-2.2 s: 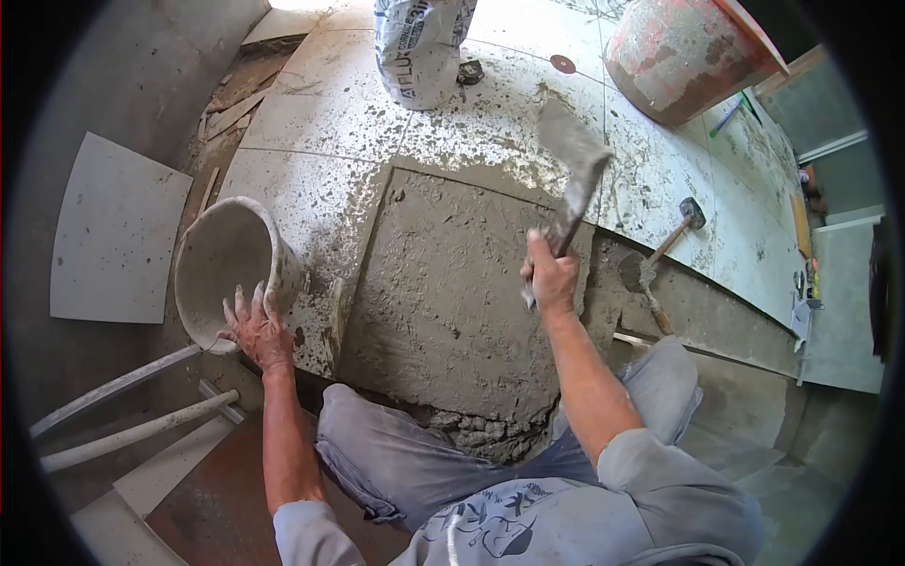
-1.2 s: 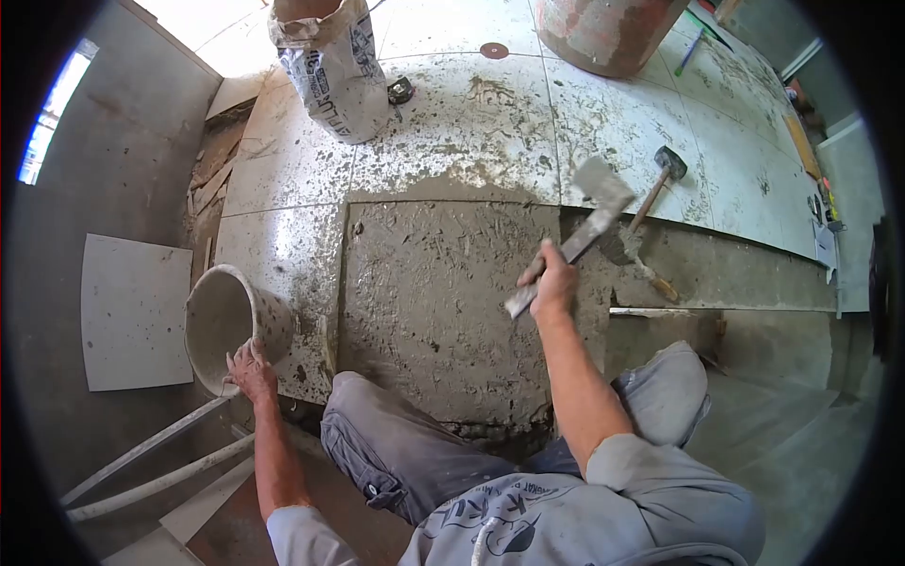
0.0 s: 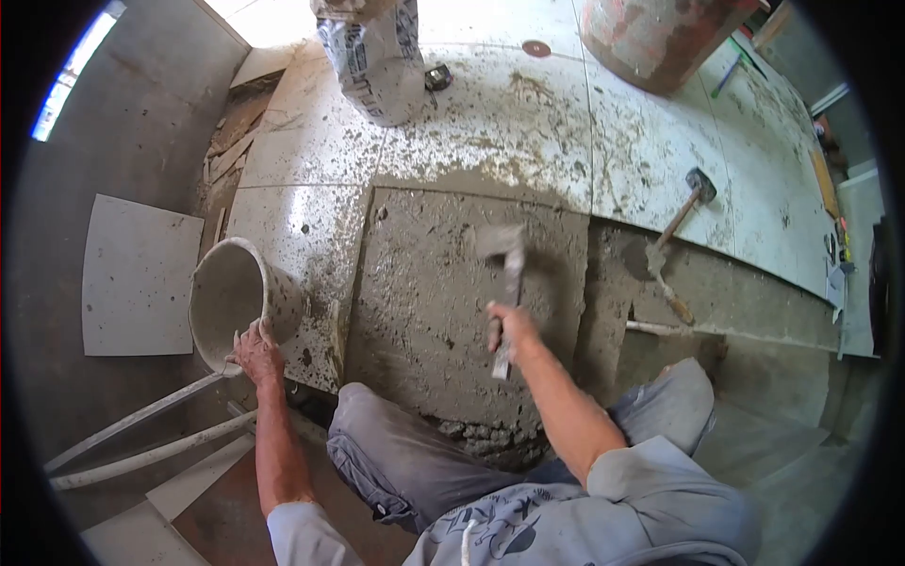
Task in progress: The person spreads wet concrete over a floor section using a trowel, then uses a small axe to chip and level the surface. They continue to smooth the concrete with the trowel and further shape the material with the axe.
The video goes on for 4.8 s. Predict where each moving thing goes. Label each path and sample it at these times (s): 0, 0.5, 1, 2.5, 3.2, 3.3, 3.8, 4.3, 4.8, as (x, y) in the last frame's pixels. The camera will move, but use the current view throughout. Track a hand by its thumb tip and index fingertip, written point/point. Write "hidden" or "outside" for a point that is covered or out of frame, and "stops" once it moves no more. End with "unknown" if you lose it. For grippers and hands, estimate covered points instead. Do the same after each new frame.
small flat metal axe: (511, 283) (515, 257) (527, 235) (452, 288) (451, 244) (457, 223) (436, 227) (431, 272) (418, 312)
right hand: (495, 299)/(497, 313) (499, 265)/(500, 281) (484, 259)/(483, 274) (456, 305)/(462, 319) (438, 269)/(444, 285) (430, 256)/(434, 274) (419, 267)/(431, 285) (429, 309)/(440, 323) (420, 334)/(433, 344)

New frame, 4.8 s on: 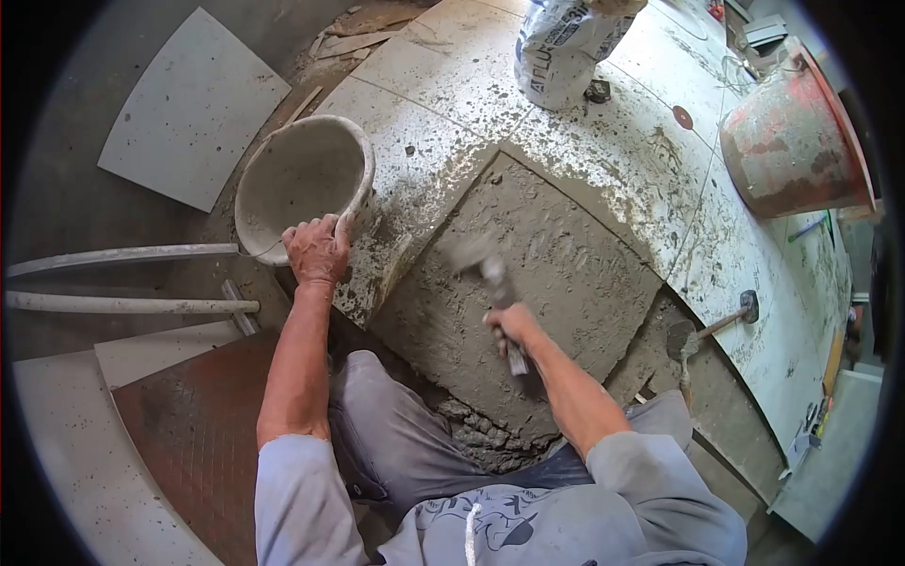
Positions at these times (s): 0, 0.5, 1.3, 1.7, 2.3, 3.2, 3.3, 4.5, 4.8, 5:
small flat metal axe: (499, 290) (484, 276) (539, 246) (502, 285) (507, 289) (578, 273) (549, 294) (550, 293) (461, 345) (505, 300)
right hand: (491, 311)/(498, 326) (484, 304)/(494, 318) (506, 277)/(505, 296) (481, 309)/(491, 320) (480, 306)/(488, 317) (545, 293)/(543, 308) (526, 314)/(527, 328) (517, 316)/(518, 329) (477, 371)/(488, 376) (480, 338)/(483, 353)

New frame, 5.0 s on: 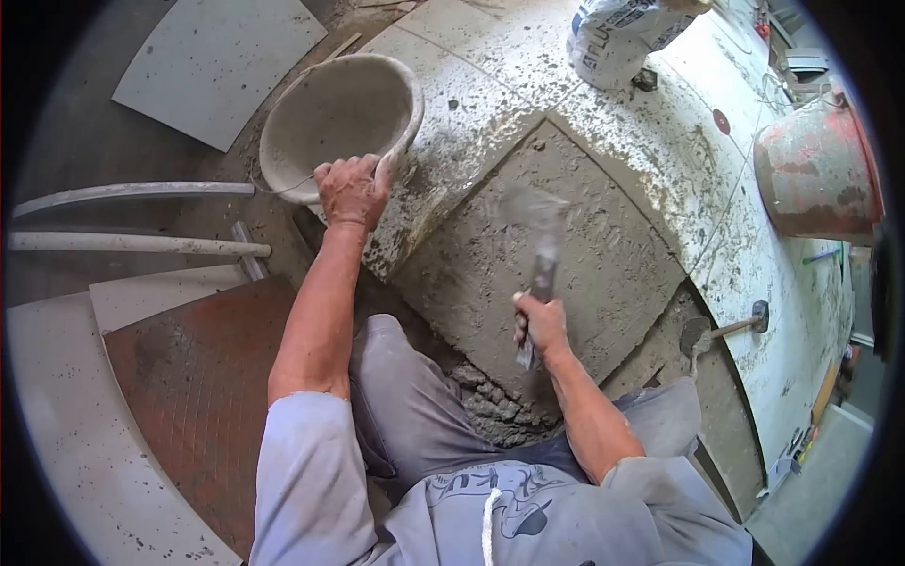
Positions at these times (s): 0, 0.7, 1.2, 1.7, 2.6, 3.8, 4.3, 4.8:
small flat metal axe: (544, 266) (492, 305) (501, 302) (481, 295) (503, 294) (559, 303) (560, 322) (555, 340)
right hand: (514, 302)/(515, 319) (489, 342)/(497, 353) (494, 331)/(501, 345) (476, 329)/(483, 341) (492, 315)/(495, 331) (557, 319)/(564, 328) (559, 336)/(562, 347) (553, 356)/(561, 358)

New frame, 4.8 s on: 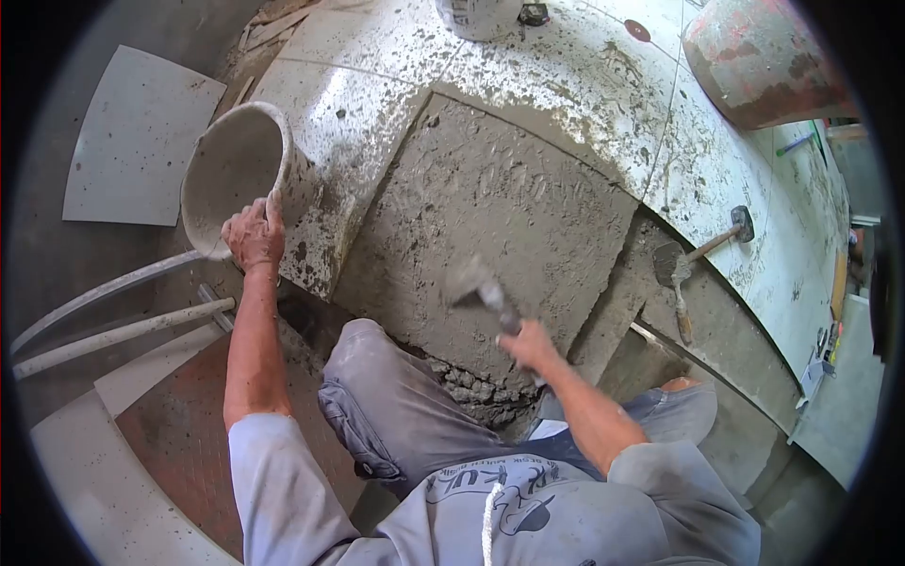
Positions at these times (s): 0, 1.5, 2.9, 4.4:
small flat metal axe: (502, 311) (494, 317) (483, 292) (499, 261)
right hand: (502, 329)/(516, 327) (499, 343)/(513, 347) (482, 320)/(497, 326) (490, 287)/(497, 296)

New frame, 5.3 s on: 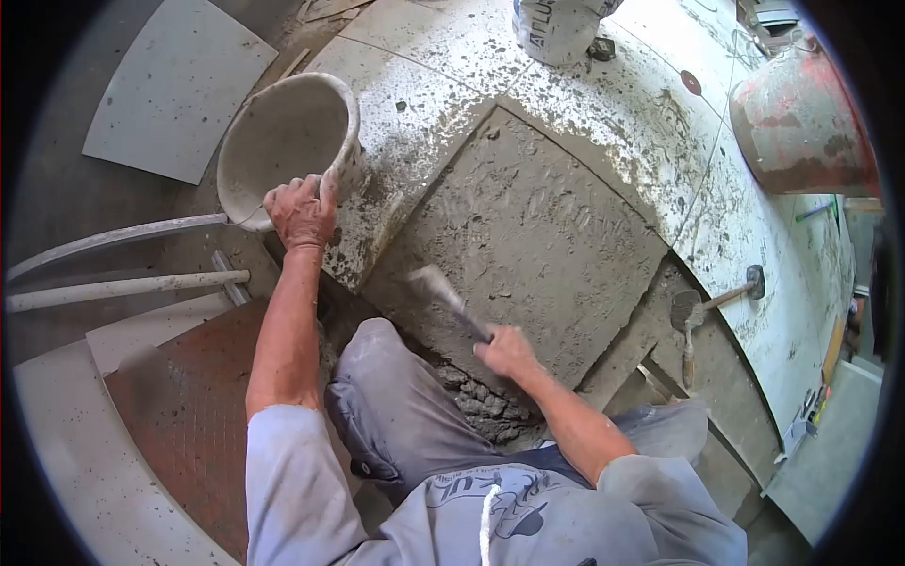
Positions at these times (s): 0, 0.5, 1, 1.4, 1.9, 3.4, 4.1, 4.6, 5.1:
small flat metal axe: (461, 313) (455, 320) (518, 345) (537, 341) (535, 349) (502, 319) (542, 311) (494, 346) (547, 351)
left hand: (331, 177)/(320, 185) (331, 175)/(321, 182) (333, 182)/(319, 182) (343, 213)/(315, 187) (450, 335)/(415, 288) (435, 240)/(415, 216) (419, 209)/(409, 199) (451, 205)/(434, 191) (505, 208)/(482, 191)
right hand: (481, 342)/(488, 332) (480, 348)/(485, 337) (526, 374)/(537, 375) (541, 359)/(549, 364) (538, 372)/(547, 374) (506, 345)/(511, 351) (523, 337)/(527, 347) (490, 376)/(498, 376) (532, 377)/(532, 386)

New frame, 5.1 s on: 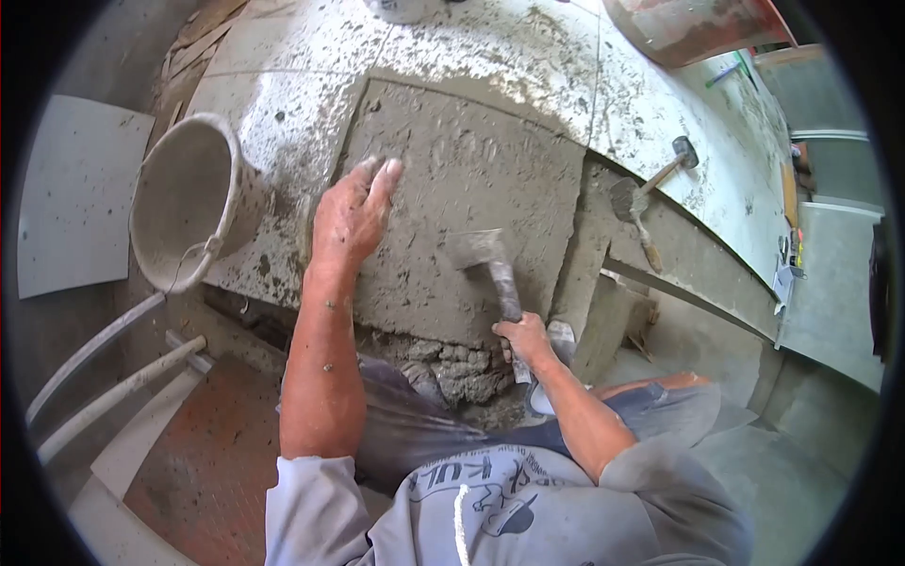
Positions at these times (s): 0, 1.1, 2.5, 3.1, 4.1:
small flat metal axe: (503, 286) (471, 278) (520, 307) (481, 327) (534, 303)
left hand: (397, 159)/(374, 155) (442, 169)/(411, 164) (488, 186)/(458, 179) (493, 182)/(464, 171) (512, 186)/(484, 177)
right hand: (500, 317)/(504, 325) (477, 314)/(487, 322) (503, 336)/(507, 342) (485, 356)/(496, 355) (522, 334)/(527, 336)

